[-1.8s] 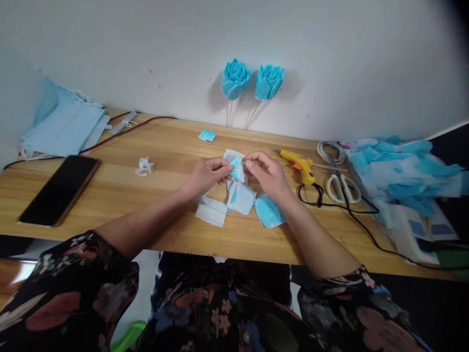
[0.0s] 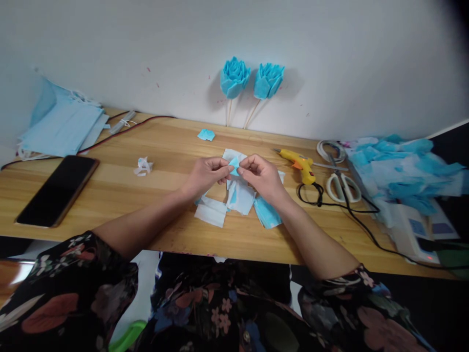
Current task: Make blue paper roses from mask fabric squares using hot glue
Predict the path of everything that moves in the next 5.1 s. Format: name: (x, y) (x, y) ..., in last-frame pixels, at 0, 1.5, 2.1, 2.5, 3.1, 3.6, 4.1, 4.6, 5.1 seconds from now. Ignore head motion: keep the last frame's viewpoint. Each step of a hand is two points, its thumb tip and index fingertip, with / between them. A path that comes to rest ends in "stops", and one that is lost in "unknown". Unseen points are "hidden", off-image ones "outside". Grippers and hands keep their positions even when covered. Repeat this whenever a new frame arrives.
folded blue and white fabric petal: (234, 167) (235, 169) (230, 162) (228, 156) (228, 157) (229, 160) stops
yellow hot glue gun: (299, 161) (299, 161) (297, 158) (305, 137) (294, 141) (291, 144) (277, 154) (274, 156) (274, 156)
left hand: (238, 168)/(229, 175) (239, 170)/(229, 172) (233, 163)/(226, 168) (231, 156)/(221, 163) stops
right hand: (237, 170)/(241, 168) (237, 169)/(247, 176) (297, 165)/(302, 173) (306, 152)/(306, 149) (283, 159)/(284, 151) (291, 159)/(285, 156) (278, 167)/(273, 171) (274, 168)/(272, 174) (273, 169)/(269, 173)

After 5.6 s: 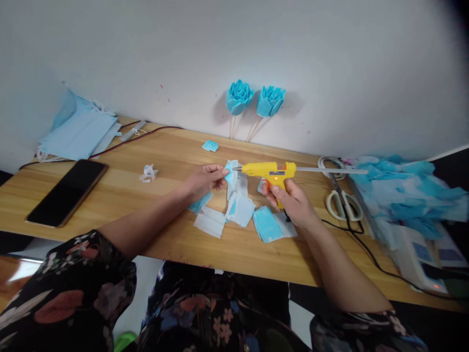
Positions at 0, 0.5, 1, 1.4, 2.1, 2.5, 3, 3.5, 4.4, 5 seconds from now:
folded blue and white fabric petal: (231, 173) (231, 174) (228, 167) (228, 167) (227, 166) (225, 165) (228, 167) stops
left hand: (231, 171)/(225, 176) (234, 175)/(224, 179) (229, 166)/(222, 172) (229, 165)/(222, 173) (227, 164)/(221, 172) (226, 161)/(219, 170) (228, 165)/(222, 173) stops

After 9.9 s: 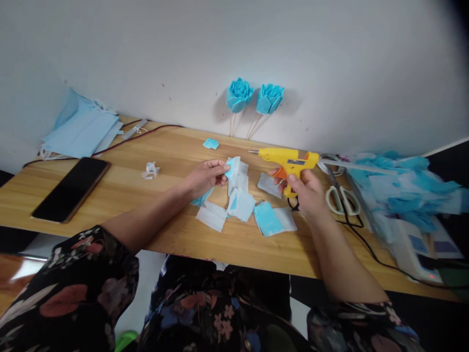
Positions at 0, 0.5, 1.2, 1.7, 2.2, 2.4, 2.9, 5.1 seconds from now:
folded blue and white fabric petal: (233, 168) (229, 161) (228, 160) (227, 159) (227, 160) (228, 161) stops
yellow hot glue gun: (290, 160) (275, 168) (273, 170) (274, 169) (274, 170) (275, 170) (279, 167) (288, 163)
left hand: (232, 166)/(225, 172) (228, 159)/(221, 167) stops
right hand: (287, 174)/(280, 172) (275, 180)/(267, 180) (274, 183)/(266, 182) (275, 183)/(266, 183) (275, 183)/(266, 184) (275, 183)/(266, 183) (276, 182)/(268, 182) (289, 167)/(291, 162)

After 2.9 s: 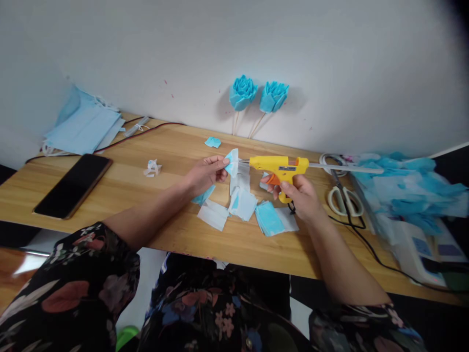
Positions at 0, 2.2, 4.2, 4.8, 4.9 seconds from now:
yellow hot glue gun: hidden (309, 168) (295, 167) stops
right hand: (279, 182)/(270, 181) (291, 166)/(294, 162) (317, 166)/(308, 168) (307, 158)/(295, 168) (290, 158)/(280, 165)

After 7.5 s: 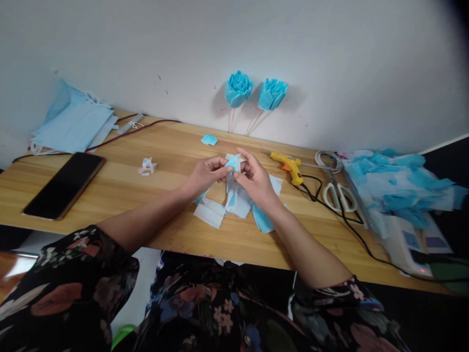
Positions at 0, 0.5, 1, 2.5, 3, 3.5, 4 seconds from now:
left hand: (236, 169)/(230, 172) (230, 159)/(221, 167) (230, 160)/(223, 167) (229, 159)/(220, 165) (231, 162)/(222, 169) stops
right hand: (230, 171)/(233, 148) (260, 149)/(254, 141) (245, 159)/(248, 148) (240, 170)/(238, 161) (235, 174)/(230, 172) (246, 169)/(240, 159) (235, 174)/(231, 169)

